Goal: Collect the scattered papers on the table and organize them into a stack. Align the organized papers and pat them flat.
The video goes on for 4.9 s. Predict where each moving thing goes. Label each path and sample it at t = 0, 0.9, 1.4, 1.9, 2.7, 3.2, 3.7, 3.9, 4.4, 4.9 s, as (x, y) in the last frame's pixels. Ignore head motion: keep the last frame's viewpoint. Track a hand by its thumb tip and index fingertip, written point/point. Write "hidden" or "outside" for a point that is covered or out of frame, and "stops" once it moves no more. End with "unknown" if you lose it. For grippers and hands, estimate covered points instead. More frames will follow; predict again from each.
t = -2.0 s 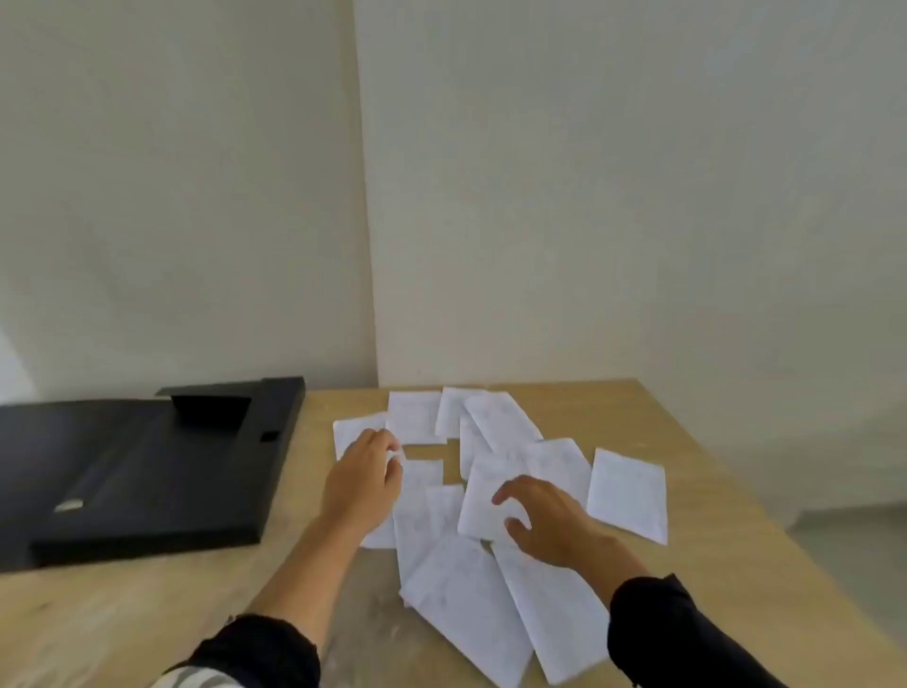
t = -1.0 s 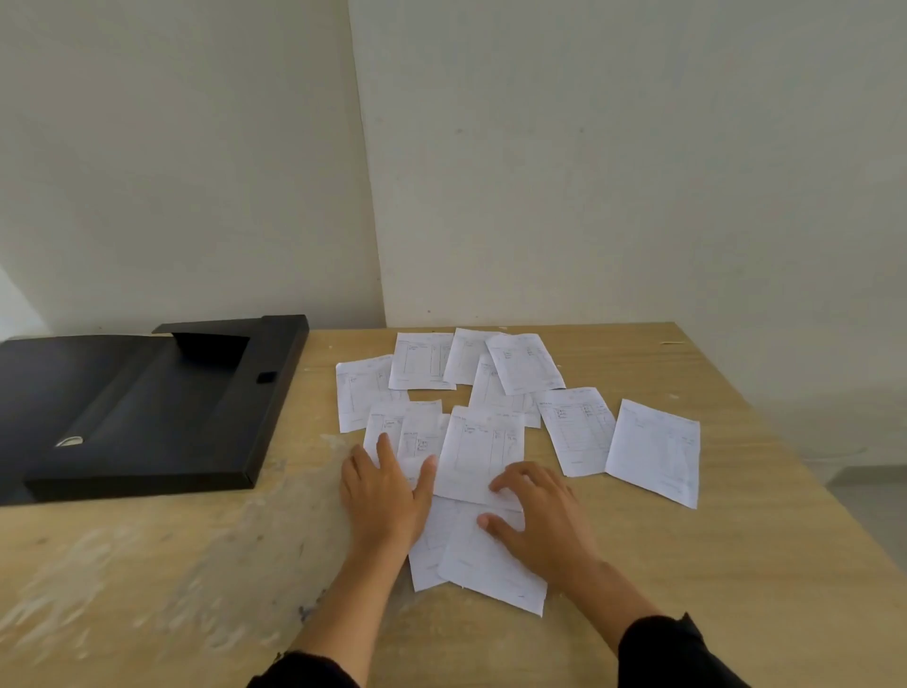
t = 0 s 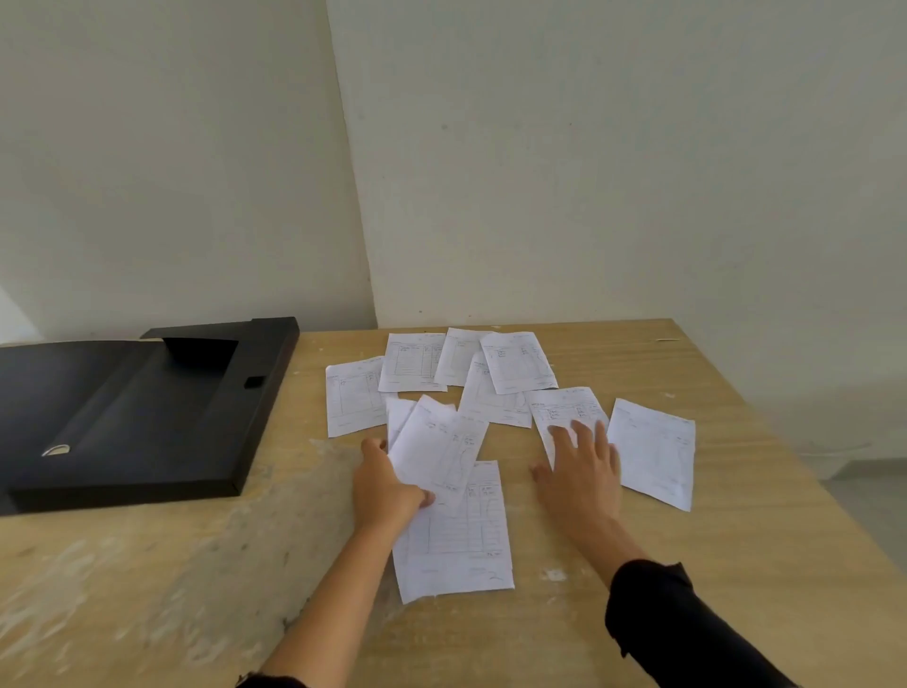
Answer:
stack of white papers: (437, 451) (427, 435) (455, 444) (389, 408) (467, 381) (425, 382) (427, 381) (422, 354) stops
left hand: (436, 492)/(391, 444) (412, 440)/(393, 426) (443, 442)/(407, 414) (360, 417)/(345, 397) (388, 386)/(375, 372) (406, 372)/(369, 356) (408, 381)/(393, 359) (400, 355)/(394, 335) (407, 349)/(395, 326) (405, 352)/(392, 322)
right hand: (541, 458)/(554, 428) (471, 467)/(462, 448) (506, 433)/(505, 423) (458, 405)/(462, 420) (485, 374)/(505, 365) (444, 366)/(473, 352) (442, 368)/(460, 353) (446, 358)/(460, 328) (467, 359)/(484, 337) (459, 372)/(461, 335)

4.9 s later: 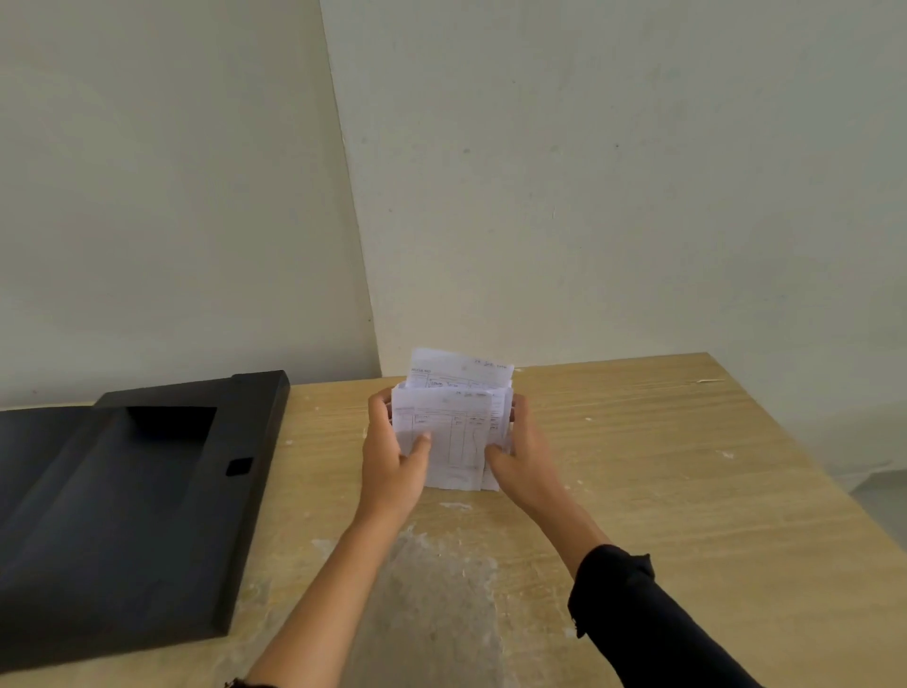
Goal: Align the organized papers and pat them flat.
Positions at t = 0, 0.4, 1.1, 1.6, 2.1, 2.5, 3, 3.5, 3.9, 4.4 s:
stack of white papers: (453, 426) (450, 442) (448, 442) (450, 442) (431, 437) (420, 434) (376, 380) (434, 400) (434, 414) (442, 410)
white paper slip: hidden hidden (507, 377) (483, 361) (494, 352) (507, 345) (474, 364) (445, 400) hidden hidden
left hand: (427, 428)/(411, 393) (420, 445)/(393, 411) (419, 445)/(420, 418) (426, 442)/(431, 413) (407, 438)/(412, 414) (394, 429)/(394, 403) (351, 380)/(350, 354) (402, 377)/(421, 363) (407, 408)/(398, 383) (422, 419)/(412, 383)
right hand: (492, 447)/(492, 399) (487, 464)/(491, 430) (560, 387)/(553, 384) (522, 426)/(519, 425) (542, 410)/(538, 407) (581, 343)/(575, 340) (539, 320)/(526, 317) (465, 340)/(459, 343) (484, 372)/(478, 343) (481, 420)/(469, 383)

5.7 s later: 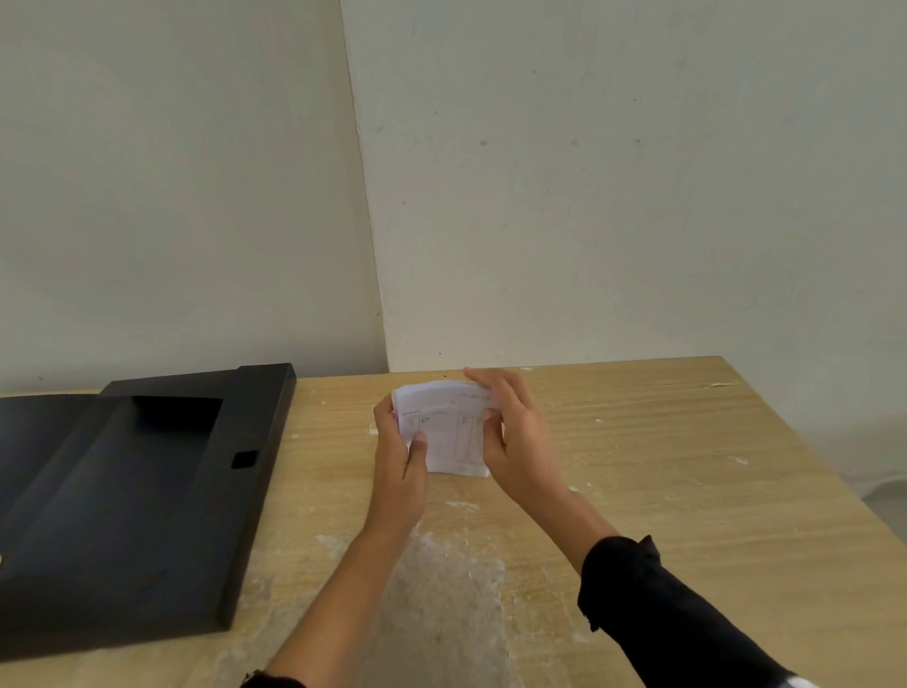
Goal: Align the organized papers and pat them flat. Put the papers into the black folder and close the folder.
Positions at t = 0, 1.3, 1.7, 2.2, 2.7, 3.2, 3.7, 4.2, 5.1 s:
stack of white papers: (446, 427) (457, 444) (386, 502) (91, 496) (117, 489) (147, 490) (144, 491) (144, 491) hidden
black box folder: (135, 505) (135, 505) (135, 505) (135, 505) (135, 505) (135, 505) (135, 505) outside outside
left hand: (419, 430)/(417, 395) (417, 444)/(440, 422) (339, 492)/(368, 470) (76, 501)/(90, 475) (110, 487)/(121, 476) (165, 472)/(169, 467) (23, 534)/(51, 504) outside outside
right hand: (497, 416)/(471, 367) (493, 455)/(479, 435) (441, 502)/(421, 477) (185, 503)/(190, 478) (214, 487)/(222, 465) (221, 487)/(226, 466) (152, 528)/(150, 517) (91, 587)/(92, 571) (168, 427)/(181, 418)

